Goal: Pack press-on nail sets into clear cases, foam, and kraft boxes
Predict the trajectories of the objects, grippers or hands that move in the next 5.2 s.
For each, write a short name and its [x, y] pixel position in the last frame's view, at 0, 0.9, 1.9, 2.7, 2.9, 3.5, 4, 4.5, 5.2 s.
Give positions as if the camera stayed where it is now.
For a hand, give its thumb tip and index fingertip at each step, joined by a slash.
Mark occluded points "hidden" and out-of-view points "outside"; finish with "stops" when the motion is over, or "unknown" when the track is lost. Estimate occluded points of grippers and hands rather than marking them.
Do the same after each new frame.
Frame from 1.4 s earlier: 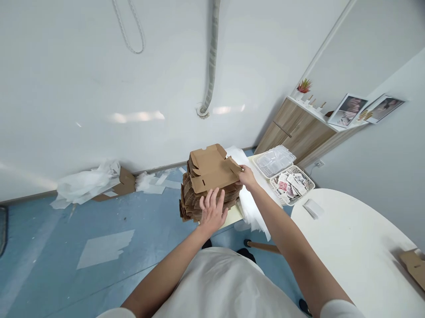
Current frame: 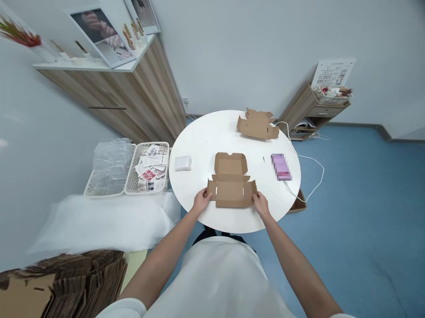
left hand: [212, 195]/[210, 188] [221, 207]/[228, 200] [228, 200]/[231, 178] [210, 198]/[208, 189] [212, 195]/[208, 188] [207, 195]/[207, 194] [215, 211]/[208, 184] [217, 211]/[216, 184] [220, 213]/[217, 184]
right hand: [256, 196]/[253, 196] [250, 179]/[249, 173] [243, 199]/[242, 178] [234, 209]/[231, 185] [231, 212]/[229, 186] [229, 219]/[226, 189] [233, 217]/[227, 190] [247, 201]/[257, 187] [240, 199]/[243, 192]

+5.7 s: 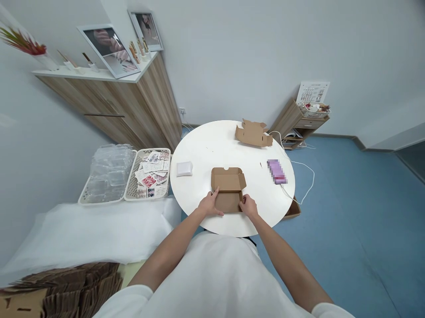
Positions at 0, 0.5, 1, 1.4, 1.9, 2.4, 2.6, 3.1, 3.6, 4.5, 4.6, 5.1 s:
kraft cardboard mailer box: [228, 191] [232, 192] [231, 192] [240, 186] [240, 184] [244, 182] stops
white foam-wrapped packet: [185, 168] [185, 168] [185, 168] [185, 168] [185, 168] [185, 168] [185, 168] [184, 169] [202, 179] [242, 192] stops
left hand: [223, 217]/[218, 189] [227, 213]/[218, 191] [222, 211]/[214, 203] [236, 205]/[225, 197] [238, 205]/[226, 198] [205, 195]/[198, 189] [186, 183]/[178, 178] [184, 176]/[178, 172] [197, 184]/[196, 183] [242, 202]/[240, 195] [242, 202]/[240, 196] [227, 193]/[224, 192]
right hand: [242, 204]/[242, 201] [245, 205]/[246, 202] [246, 209]/[248, 202] [257, 204]/[256, 197] [257, 201]/[256, 195] [247, 199]/[250, 190] [215, 188]/[215, 183] [190, 173]/[191, 168] [210, 186]/[211, 179] [250, 199]/[245, 195] [249, 200]/[245, 195] [262, 193]/[259, 188]

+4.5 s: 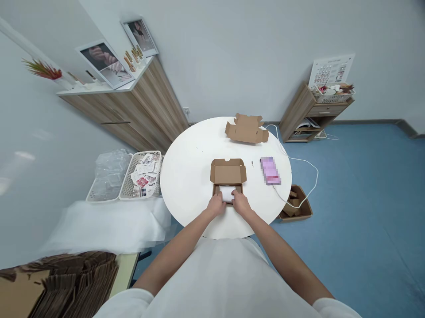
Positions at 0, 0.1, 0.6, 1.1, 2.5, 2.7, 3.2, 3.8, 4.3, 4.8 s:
kraft cardboard mailer box: [228, 182] [228, 182] [228, 182] [228, 183] [227, 194] [227, 193] [227, 197] [224, 198] [215, 206] [217, 207]
left hand: [225, 205]/[224, 197] [225, 204]/[224, 198] [209, 195]/[208, 193] [205, 173]/[212, 177] [209, 186]/[215, 189] [213, 191]/[216, 190] [215, 203]/[210, 196] [213, 213]/[214, 199] [201, 212]/[206, 204] [204, 201]/[204, 202]
right hand: [235, 202]/[231, 196] [234, 202]/[231, 196] [246, 196]/[245, 190] [250, 169]/[242, 175] [250, 183]/[240, 186] [247, 185]/[241, 189] [241, 203]/[243, 197] [236, 213]/[240, 200] [233, 215]/[233, 205] [233, 198]/[231, 204]

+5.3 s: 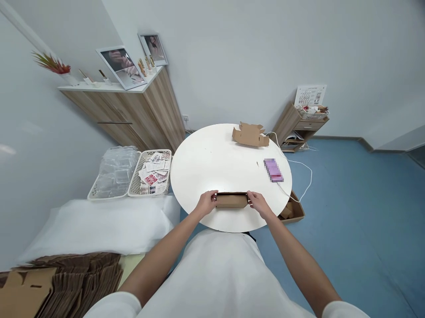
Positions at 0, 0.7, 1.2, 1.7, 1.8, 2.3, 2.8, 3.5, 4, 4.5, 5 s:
kraft cardboard mailer box: [232, 201] [231, 201] [232, 200] [231, 197] [231, 196] [232, 193] [233, 195] [240, 196] [319, 209] [337, 203] [320, 200]
left hand: [218, 202]/[219, 193] [218, 203]/[219, 193] [215, 193]/[216, 194] [219, 195]/[220, 190] [218, 195]/[220, 190] [218, 204]/[221, 198] [224, 202]/[219, 193] [231, 204]/[226, 194] [309, 217]/[301, 201] [331, 215]/[321, 202] [306, 211]/[299, 206]
right hand: [248, 192]/[245, 198] [248, 193]/[245, 198] [250, 194]/[246, 197] [246, 195]/[244, 194] [246, 195]/[244, 194] [246, 204]/[244, 197] [248, 200]/[251, 195] [253, 202]/[253, 195] [332, 223]/[333, 220] [346, 224]/[348, 219] [329, 220]/[323, 216]

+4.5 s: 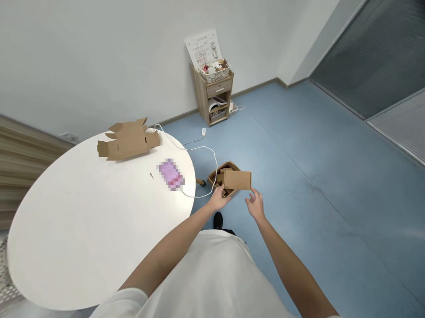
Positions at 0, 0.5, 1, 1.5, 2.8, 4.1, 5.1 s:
kraft cardboard mailer box: [238, 180] [220, 188] hidden hidden hidden hidden hidden
card of pink press-on nails: hidden hidden hidden hidden outside outside [83, 279]
left hand: [232, 199]/[226, 185] [201, 216]/[201, 207] [99, 290]/[105, 273] outside outside outside [71, 308]/[63, 272]
right hand: [247, 198]/[251, 189] [226, 209]/[226, 203] [132, 262]/[139, 245] outside/[39, 315] outside outside [94, 291]/[101, 254]

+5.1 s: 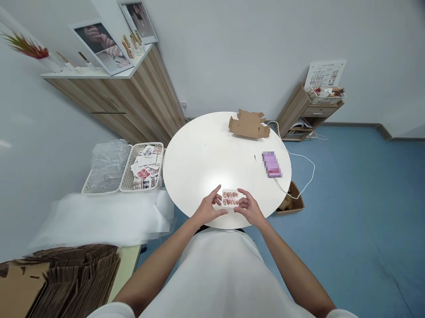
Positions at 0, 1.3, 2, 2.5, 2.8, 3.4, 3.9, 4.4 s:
card of pink press-on nails: [230, 198] [210, 189] [184, 185] [181, 185] [178, 185] [175, 176] stops
left hand: [228, 210]/[222, 186] [206, 198]/[203, 183] [179, 194]/[178, 183] [177, 196]/[175, 184] [178, 196]/[174, 182] [174, 186]/[170, 173] [173, 185]/[170, 173] [171, 189]/[167, 180]
right hand: [235, 210]/[238, 190] [217, 196]/[216, 180] [190, 191]/[188, 179] [187, 192]/[190, 181] [181, 193]/[183, 180] [178, 183]/[180, 170] [179, 183]/[180, 171] [182, 186]/[185, 175]

